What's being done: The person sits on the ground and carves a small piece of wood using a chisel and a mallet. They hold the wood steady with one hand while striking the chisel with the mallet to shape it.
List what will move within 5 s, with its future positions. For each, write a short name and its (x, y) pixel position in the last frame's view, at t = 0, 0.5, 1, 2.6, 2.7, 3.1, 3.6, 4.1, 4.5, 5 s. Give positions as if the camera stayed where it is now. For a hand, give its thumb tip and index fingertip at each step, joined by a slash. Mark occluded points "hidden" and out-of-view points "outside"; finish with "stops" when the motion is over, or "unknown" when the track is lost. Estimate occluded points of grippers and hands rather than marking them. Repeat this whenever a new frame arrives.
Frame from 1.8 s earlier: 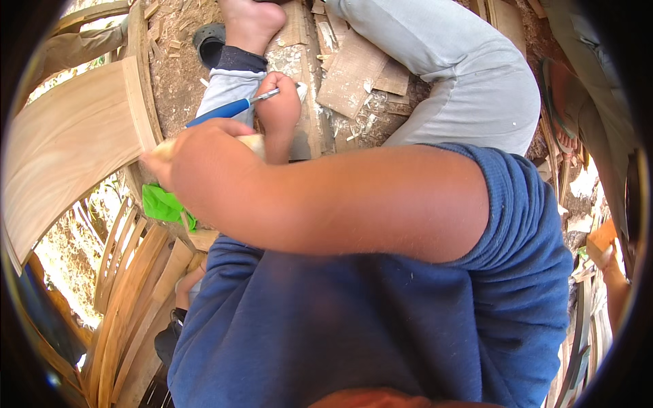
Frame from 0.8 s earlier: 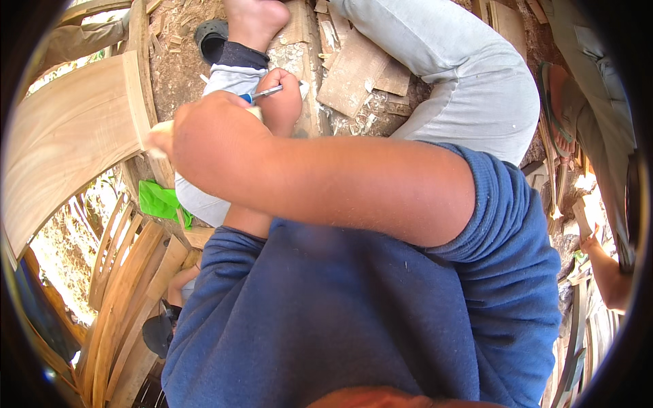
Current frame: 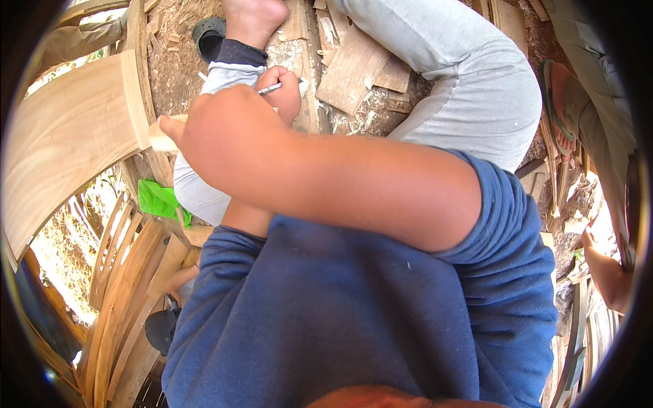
blue-handled chisel: (265, 90) (269, 88) (253, 91) (225, 107) (223, 108) (226, 103) (232, 104) (236, 113) (235, 112) (220, 140)
wooden block used as mallet: (168, 135) (167, 131) (166, 140) (307, 78) (309, 77) (305, 73) (306, 71) (298, 72) (302, 65) (227, 100)
left hand: (282, 76)/(287, 81) (280, 75)/(283, 79) (281, 73)/(284, 77) (265, 76)/(274, 80) (263, 76)/(272, 80) (267, 74)/(273, 77) (272, 73)/(277, 77) (274, 78)/(278, 78) (273, 77)/(277, 82) (281, 71)/(279, 78)
right hand: (204, 158)/(179, 145) (200, 146)/(162, 131) (197, 156)/(164, 142) (295, 79)/(299, 78) (296, 77)/(299, 78) (295, 69)/(291, 73) (295, 68)/(292, 72) (287, 74)/(289, 74) (291, 63)/(290, 66) (261, 109)/(258, 79)

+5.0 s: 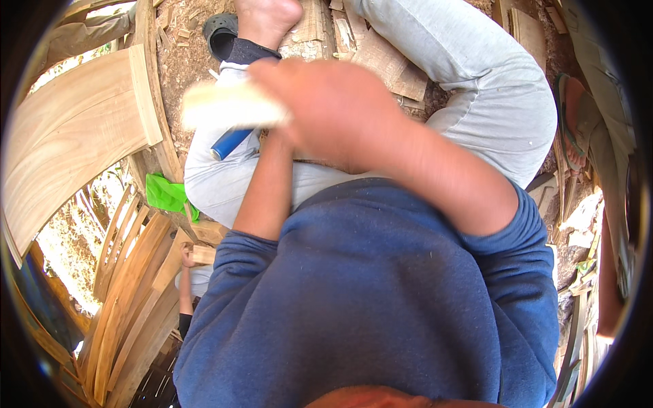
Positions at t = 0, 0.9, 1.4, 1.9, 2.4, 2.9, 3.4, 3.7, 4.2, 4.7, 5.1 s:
blue-handled chisel: (233, 141) (251, 116) (247, 119) (255, 111) (253, 122) (264, 120) (269, 137) (270, 137) (270, 139) (281, 128) (241, 126)
wooden block used as mallet: (243, 106) (197, 205) (184, 220) (185, 199) (200, 186) (222, 175) (231, 210) (246, 195) (240, 219) (255, 179) (248, 224)
left hand: (297, 73)/(295, 80) (285, 79)/(291, 82) (283, 81)/(289, 85) (287, 79)/(292, 83) (284, 84)/(291, 86) (289, 83)/(293, 87) (294, 88)/(297, 91) (295, 89)/(299, 90) (296, 89)/(297, 94) (296, 84)/(298, 86) (275, 86)/(282, 87)
right hand: (278, 117)/(275, 85) (239, 209)/(209, 190) (237, 211)/(204, 186) (236, 199)/(206, 177) (242, 192)/(211, 172) (261, 188)/(225, 166) (282, 207)/(238, 188) (296, 197)/(251, 180) (295, 205)/(252, 193) (296, 194)/(251, 184) (294, 212)/(250, 202)

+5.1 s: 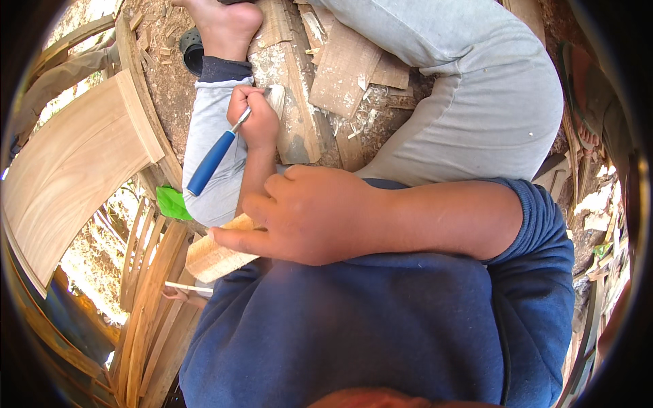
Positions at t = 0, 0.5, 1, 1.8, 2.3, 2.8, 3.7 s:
blue-handled chisel: (225, 141) (210, 122) (209, 95) (211, 81) (212, 85) (214, 86) (213, 93)
wooden block used as mallet: (227, 249) (227, 218) (186, 210) (159, 117) (152, 55) (151, 66) (158, 69)
left hand: (253, 94)/(261, 94) (248, 87)/(258, 91) (256, 76)/(264, 81) (263, 71)/(261, 69) (269, 72)/(271, 70) stops
right hand: (270, 232)/(226, 228) (269, 210)/(227, 204) (234, 203)/(190, 187) (268, 19)/outside (184, 42)/(193, 37) (177, 40)/(187, 29) (204, 35)/(201, 33)

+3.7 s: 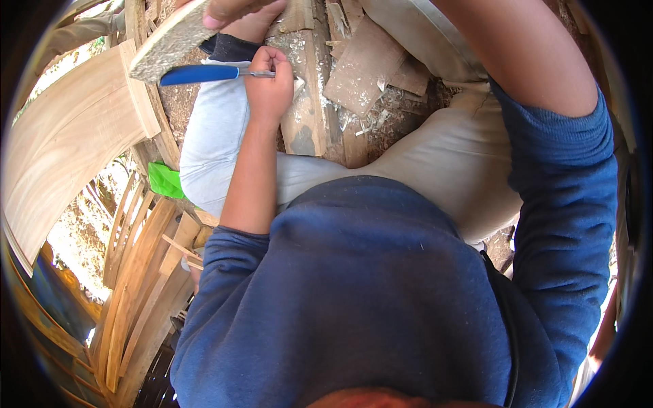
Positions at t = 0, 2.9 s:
blue-handled chisel: (225, 72) (231, 59)

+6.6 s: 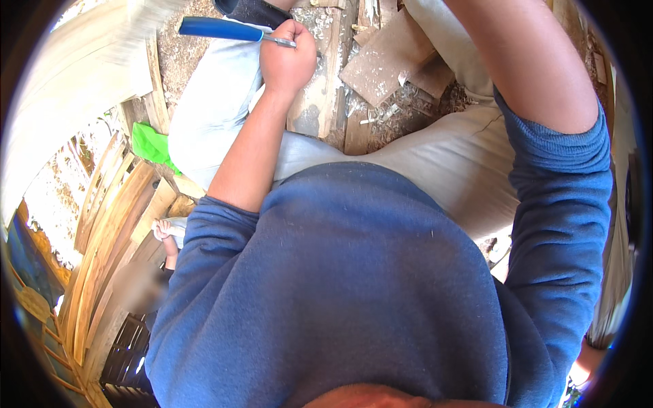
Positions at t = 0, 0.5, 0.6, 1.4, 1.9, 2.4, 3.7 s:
blue-handled chisel: (248, 33) (237, 22) (241, 18) stops
wooden block used as mallet: (138, 26) (133, 9) (140, 7) outside outside outside outside
left hand: (302, 33)/(305, 38) (288, 23)/(296, 27) (290, 22)/(298, 26) (292, 24)/(301, 25) (295, 25)/(304, 29) (299, 25)/(308, 29) (292, 24)/(302, 26)

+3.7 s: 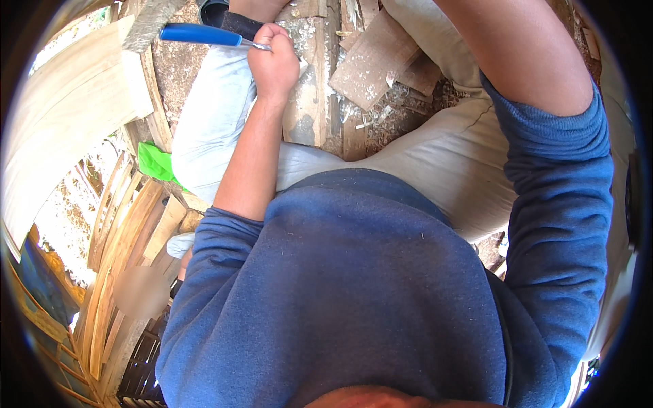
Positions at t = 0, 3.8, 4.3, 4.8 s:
blue-handled chisel: (229, 39) (232, 37) (226, 41) (212, 50)
wooden block used as mallet: (150, 22) hidden (114, 15) hidden
left hand: (278, 37)/(288, 39) (284, 38)/(292, 42) (278, 37)/(287, 38) (265, 39)/(273, 38)

